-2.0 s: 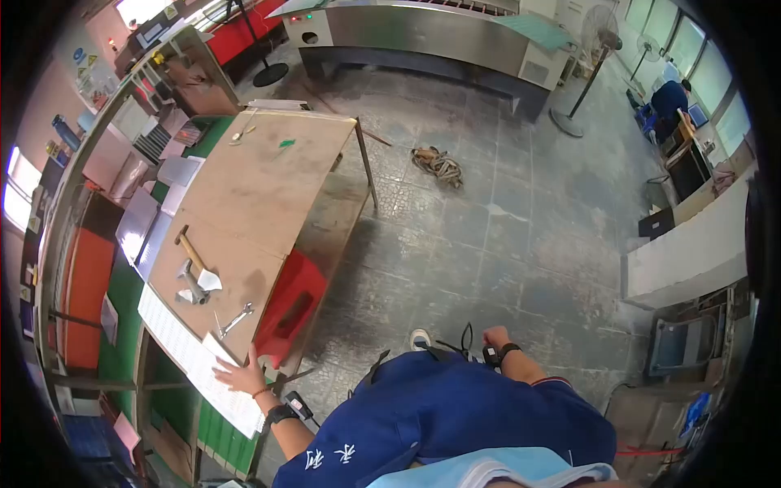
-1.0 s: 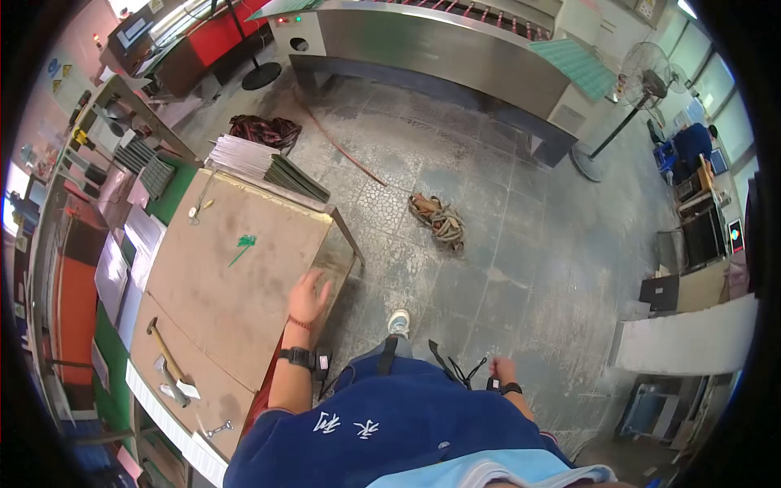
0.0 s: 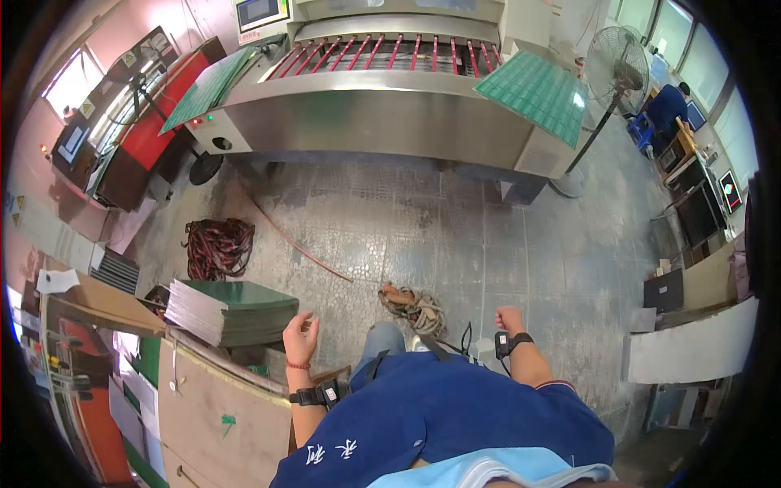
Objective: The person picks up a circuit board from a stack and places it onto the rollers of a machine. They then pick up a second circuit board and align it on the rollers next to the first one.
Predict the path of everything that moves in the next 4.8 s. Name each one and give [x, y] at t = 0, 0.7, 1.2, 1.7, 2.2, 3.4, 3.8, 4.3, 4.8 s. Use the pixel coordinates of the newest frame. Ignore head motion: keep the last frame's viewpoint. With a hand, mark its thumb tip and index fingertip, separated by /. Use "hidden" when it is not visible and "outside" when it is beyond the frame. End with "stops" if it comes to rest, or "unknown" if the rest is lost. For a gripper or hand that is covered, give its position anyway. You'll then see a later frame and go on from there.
left hand: [317, 320]/[311, 314] [284, 179]/[282, 177] [298, 139]/[298, 136] [321, 86]/[321, 87] [319, 78]/[318, 80] stops
right hand: [499, 310]/[496, 313] [454, 219]/[452, 223] [481, 168]/[478, 172] [525, 115]/[517, 123] [534, 120]/[530, 127] [449, 81]/[452, 85] [451, 82]/[455, 88] [448, 75]/[450, 80] [447, 83]/[449, 86]

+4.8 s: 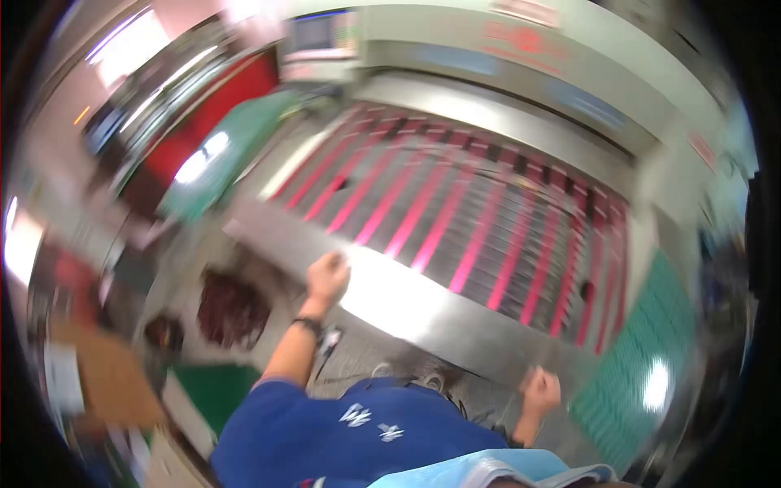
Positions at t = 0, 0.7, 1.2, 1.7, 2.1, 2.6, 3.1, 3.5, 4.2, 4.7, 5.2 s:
left hand: [345, 264]/[340, 259] [344, 258]/[337, 259] [339, 266]/[338, 262] [372, 277]/[369, 278] [577, 413]/[583, 402] [604, 430]/[611, 413] [610, 426]/[612, 408] [621, 438]/[624, 425] [650, 424]/[637, 426] stops
right hand: [539, 370]/[539, 376] [542, 363]/[542, 371] [532, 374]/[534, 377] [528, 459]/[529, 460] outside outside [658, 426]/[653, 428] [667, 376]/[663, 379] [676, 324]/[678, 318] [672, 326]/[674, 321] [671, 327]/[673, 323]

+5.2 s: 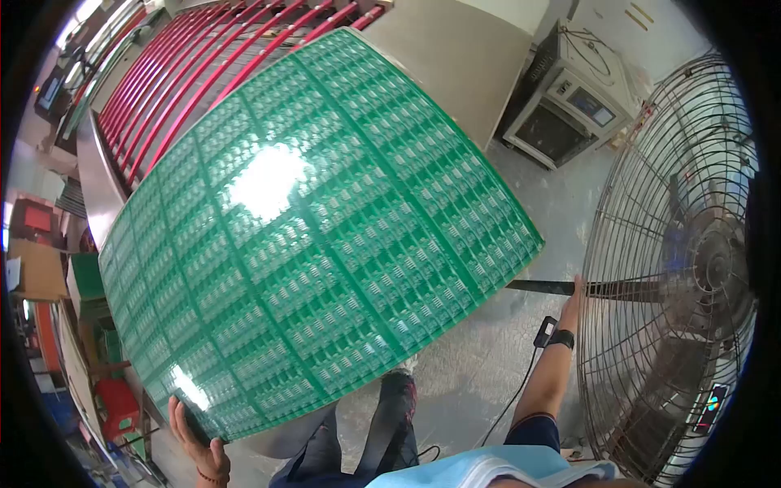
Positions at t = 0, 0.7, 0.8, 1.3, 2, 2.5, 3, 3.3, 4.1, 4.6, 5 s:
black pedestal fan with wire cage: [683, 283] [688, 274] [688, 274] [688, 274] [683, 277] [678, 261] [707, 270] stops
left hand: [214, 440]/[177, 404] [207, 455]/[174, 430] [202, 463]/[168, 436] [190, 465]/[163, 437] [205, 442]/[172, 408] [213, 439]/[179, 408] [193, 458]/[162, 420] [149, 458]/[131, 430] [132, 449]/[126, 438] [102, 401]/[99, 395] [93, 371]/[93, 365]
right hand: [574, 286]/[581, 279] [476, 330]/[479, 328] [463, 338]/[463, 337] [532, 314]/[536, 322] [579, 285]/[584, 275] [587, 264]/[591, 258] [539, 298]/[547, 294] [417, 387]/[416, 387] [144, 375]/[148, 370] [88, 240]/[91, 237] [79, 211]/[82, 213]

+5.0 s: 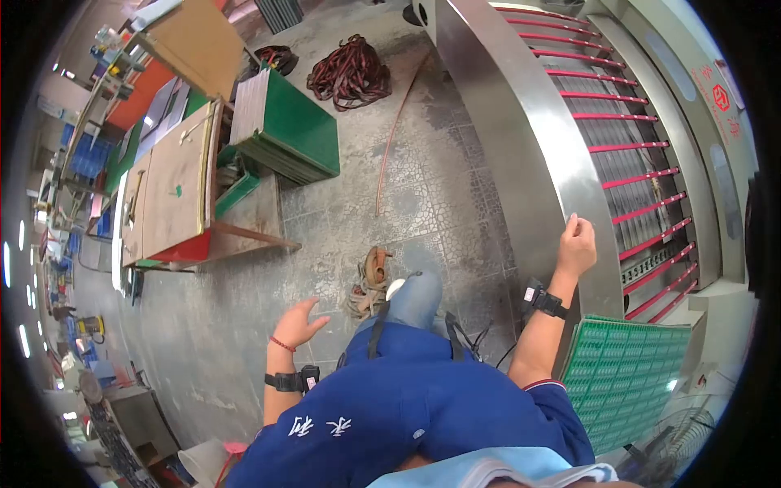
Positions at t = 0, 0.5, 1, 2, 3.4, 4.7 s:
left hand: [326, 316]/[315, 296] [362, 266]/[353, 241] [311, 263]/[301, 245] [463, 66]/[470, 55] [492, 13]/[488, 13] [491, 11]/[486, 13]
right hand: [576, 216]/[577, 223] [574, 216]/[576, 223] [568, 197]/[570, 204] [594, 205]/[593, 212] stops

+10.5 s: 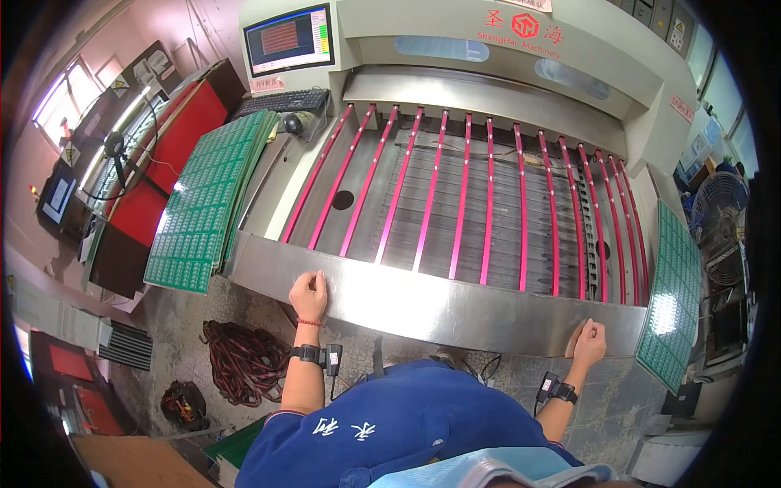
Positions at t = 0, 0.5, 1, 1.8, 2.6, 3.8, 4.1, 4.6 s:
left hand: [319, 272]/[317, 278] [319, 272]/[317, 278] [320, 272]/[317, 277] [320, 273]/[318, 278] [320, 274]/[317, 277] [268, 236]/[271, 234] [306, 155]/[310, 162] [326, 141]/[329, 146]
right hand: [591, 321]/[592, 326] [591, 321]/[592, 326] [591, 320]/[592, 325] [594, 321]/[594, 326] [594, 322]/[595, 326] [603, 304]/[602, 302] [499, 175]/[495, 183] [460, 149]/[460, 159]

